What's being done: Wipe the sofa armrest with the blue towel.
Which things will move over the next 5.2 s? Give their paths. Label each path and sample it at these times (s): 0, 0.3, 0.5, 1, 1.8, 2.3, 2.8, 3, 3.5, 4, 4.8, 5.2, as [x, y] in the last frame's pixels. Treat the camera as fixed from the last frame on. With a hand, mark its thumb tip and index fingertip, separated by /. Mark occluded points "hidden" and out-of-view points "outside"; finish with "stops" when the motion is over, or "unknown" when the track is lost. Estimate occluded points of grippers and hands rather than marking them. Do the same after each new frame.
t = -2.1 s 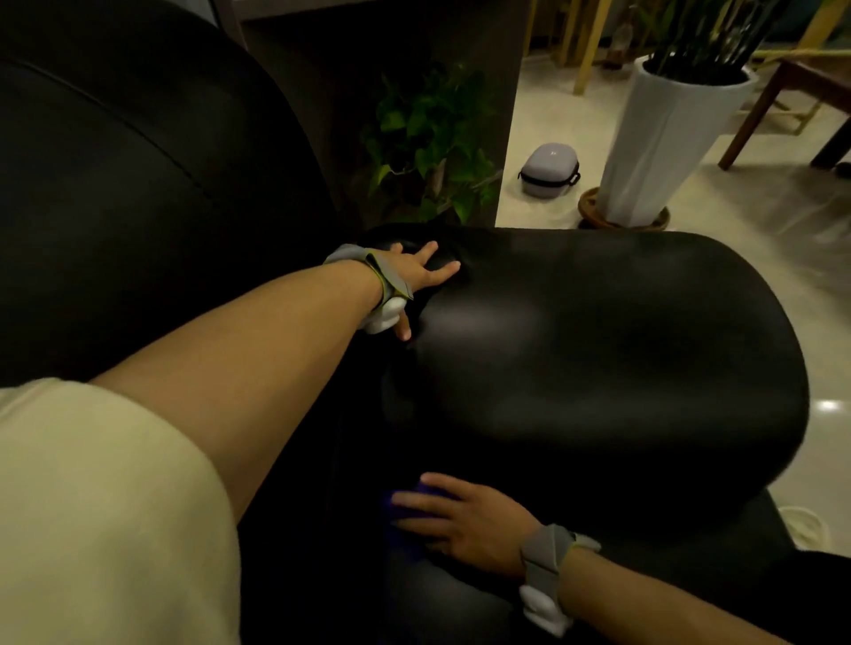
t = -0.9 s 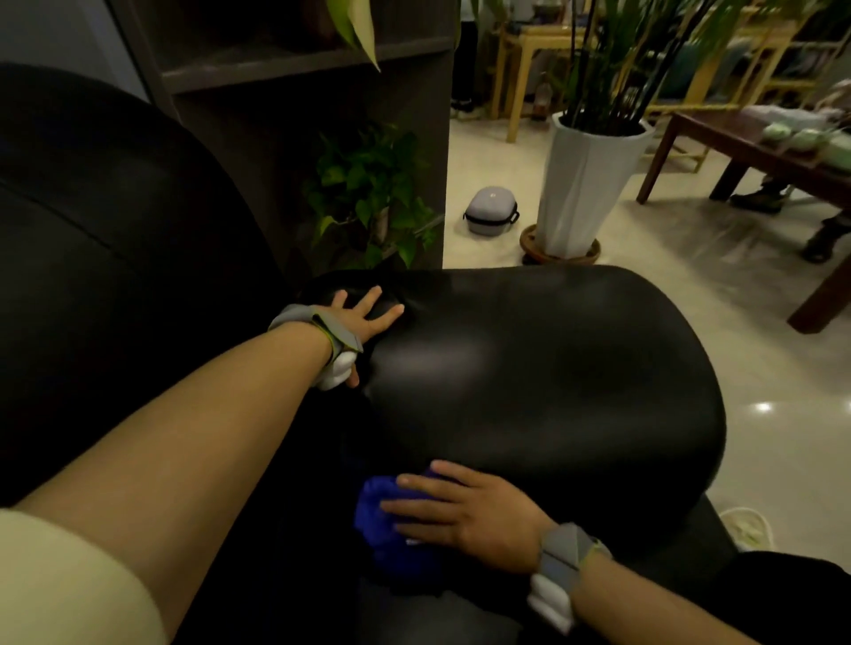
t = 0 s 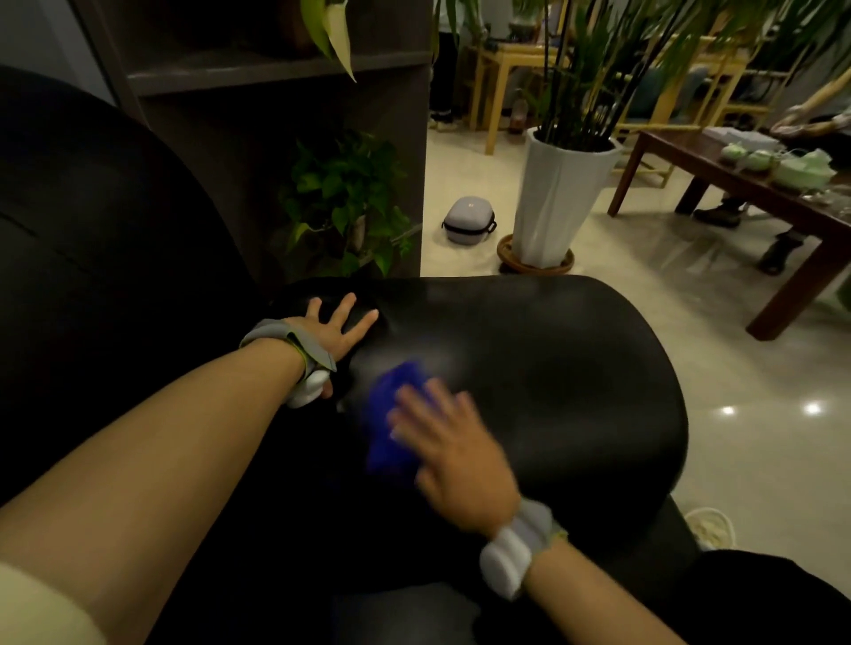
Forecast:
blue towel: [395, 414] [498, 394] [427, 405] [439, 414] [626, 407] [633, 391] [619, 393] [672, 430] [670, 450] [654, 477] [644, 493] [449, 542]
left hand: [319, 396]/[370, 313] [315, 392]/[372, 314] [316, 391]/[368, 312] [315, 395]/[368, 309] [542, 364]/[530, 319] [542, 362]/[530, 315] [543, 361]/[531, 316] [540, 360]/[529, 314] [539, 361]/[530, 312] [540, 362]/[530, 314] [493, 366]/[501, 318] [392, 390]/[367, 320]
right hand: [420, 475]/[391, 414] [504, 431]/[507, 372] [440, 467]/[424, 401] [459, 466]/[442, 400] [623, 437]/[643, 386] [630, 409]/[653, 374] [612, 423]/[624, 373] [673, 432]/[700, 433] [674, 441]/[700, 451] [660, 469]/[680, 482] [646, 482]/[678, 499] [428, 524]/[492, 553]

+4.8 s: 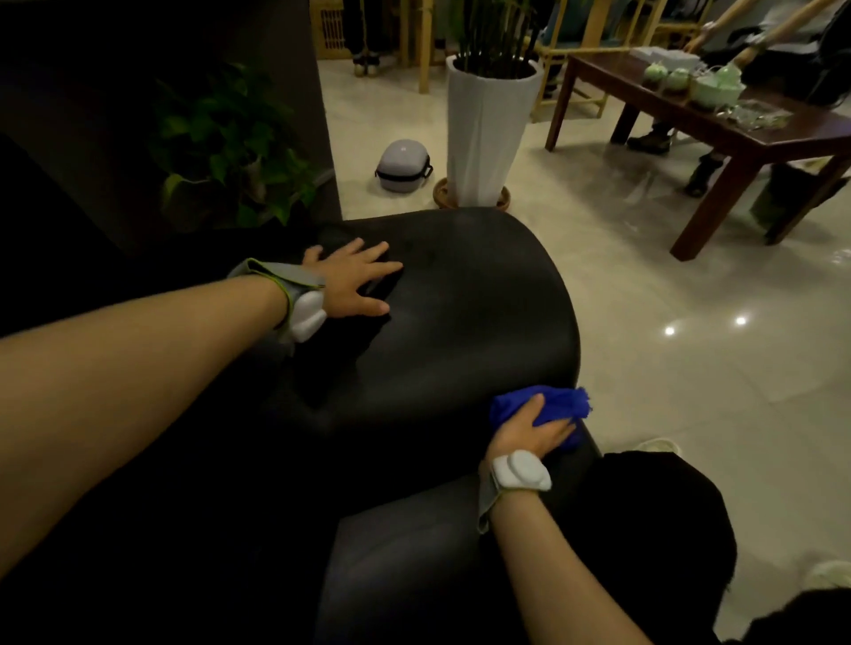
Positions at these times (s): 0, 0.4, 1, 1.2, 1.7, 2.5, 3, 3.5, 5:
blue towel: [541, 408] [356, 478] [339, 495] [388, 476] [408, 291] [290, 257] [491, 279] [387, 516] [560, 512]
left hand: [389, 306]/[397, 257] [280, 342]/[254, 273] [284, 342]/[259, 274] [282, 339]/[259, 272] [282, 336]/[254, 268] [285, 352]/[246, 278] [275, 342]/[242, 277] [325, 541]/[285, 469] [394, 555]/[368, 505]
right hand: [540, 398]/[572, 409] [330, 465]/[401, 482] [308, 488]/[378, 496] [355, 474]/[420, 476] [395, 330]/[388, 289] [297, 290]/[273, 257] [475, 304]/[480, 272] [401, 535]/[368, 490] [558, 532]/[549, 480]

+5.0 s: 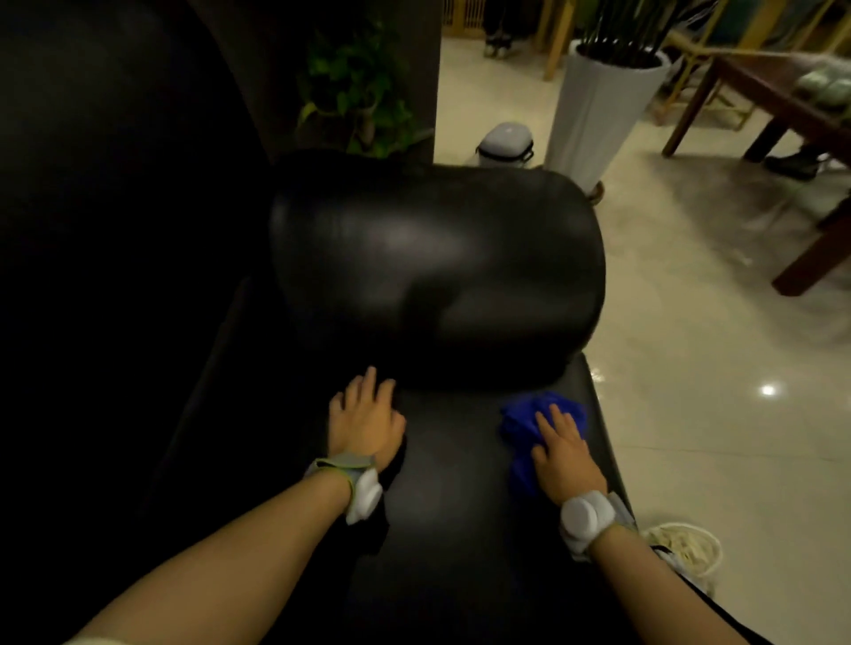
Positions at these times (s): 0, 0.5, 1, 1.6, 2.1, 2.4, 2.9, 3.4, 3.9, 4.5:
blue towel: [541, 431] [582, 419] [574, 392] [507, 411] [507, 417] [557, 418] [543, 414] [533, 416] [542, 409] [511, 422]
left hand: [398, 413]/[389, 377] [423, 437]/[411, 403] [422, 435]/[410, 398] [423, 435]/[410, 400] [423, 434]/[410, 401] [423, 432]/[409, 399] [423, 432]/[411, 396] [423, 431]/[411, 392] [423, 433]/[411, 395] [351, 443]/[295, 403]
right hand: [534, 444]/[540, 406] [575, 434]/[584, 402] [563, 404]/[570, 380] [487, 443]/[488, 401] [490, 445]/[491, 403] [555, 436]/[559, 396] [538, 438]/[541, 397] [522, 439]/[531, 398] [534, 435]/[541, 396] [497, 440]/[509, 401]

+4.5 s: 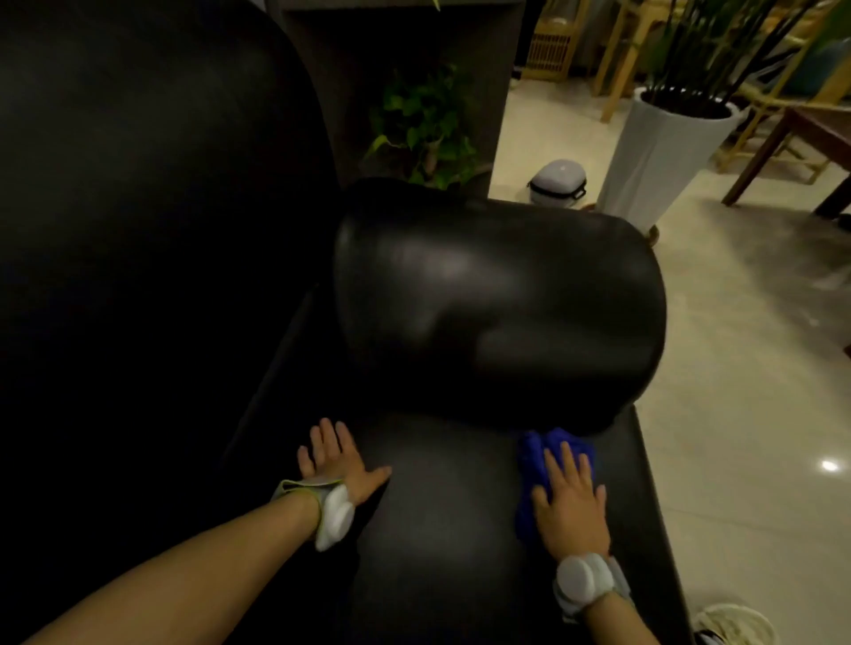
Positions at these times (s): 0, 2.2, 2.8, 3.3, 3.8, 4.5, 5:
blue towel: [552, 467] [342, 424] [351, 524] [427, 568] [507, 538] [580, 559] [568, 542]
right hand: [535, 484]/[550, 444] [331, 482]/[320, 441] [362, 559]/[338, 508] [447, 631]/[418, 564] [509, 573]/[495, 512] [578, 610]/[583, 541] [562, 588]/[587, 520]

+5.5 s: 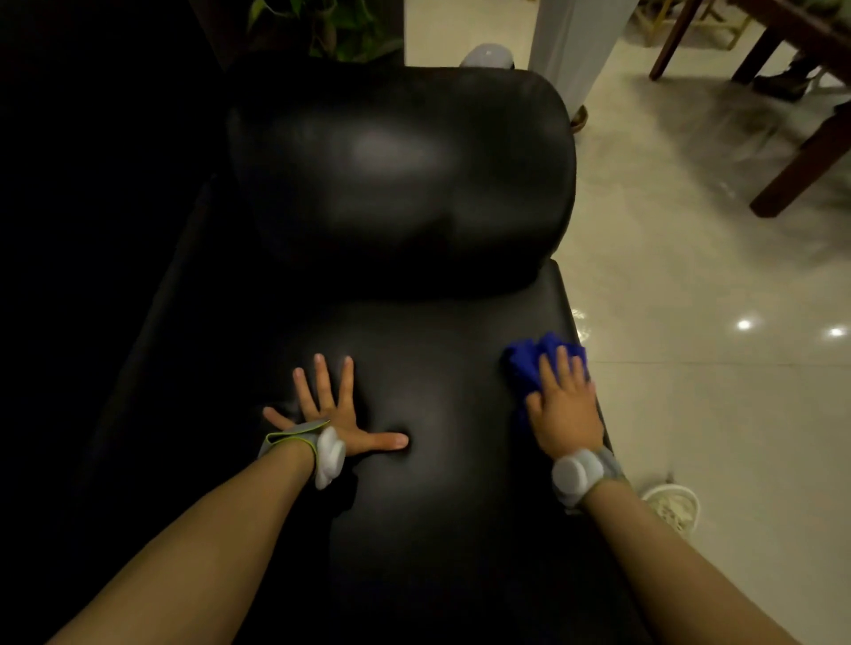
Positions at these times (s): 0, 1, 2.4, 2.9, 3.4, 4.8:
blue towel: [544, 368] [569, 384] [482, 418] [500, 444] [492, 412] [291, 423]
left hand: [408, 441]/[346, 357] [407, 443]/[346, 359] [408, 438]/[343, 356] [326, 487]/[284, 431] [318, 499]/[280, 445] [323, 499]/[276, 450]
right hand: [531, 396]/[544, 356] [560, 406]/[577, 371] [490, 463]/[484, 408] [477, 488]/[488, 433] [462, 445]/[474, 396] [315, 460]/[281, 423]

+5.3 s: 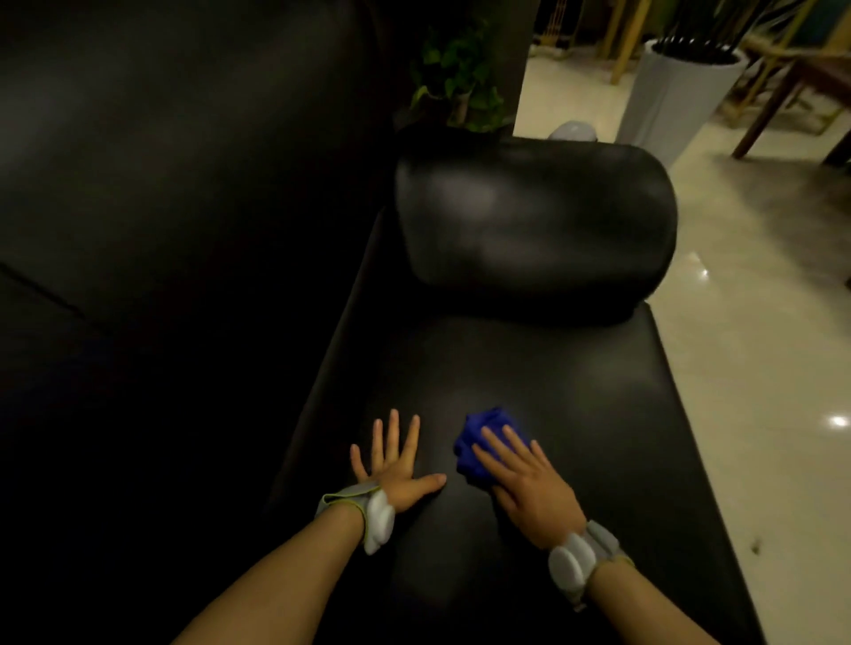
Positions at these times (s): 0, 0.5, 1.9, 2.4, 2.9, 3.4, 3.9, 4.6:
blue towel: [488, 444] [475, 377] [447, 412] [397, 454] [514, 471] [611, 486] [632, 460] [638, 484]
left hand: [445, 476]/[413, 412] [439, 528]/[369, 441] [350, 404]/[345, 388] [332, 451]/[353, 400] [372, 465]/[374, 413] [535, 536]/[498, 459] [590, 559]/[509, 453] [597, 556]/[516, 447]
right hand: [492, 485]/[475, 439] [471, 402]/[464, 371] [442, 441]/[430, 405] [408, 489]/[383, 457] [512, 503]/[502, 458] [606, 518]/[603, 471] [639, 487]/[624, 445] [636, 523]/[627, 477]

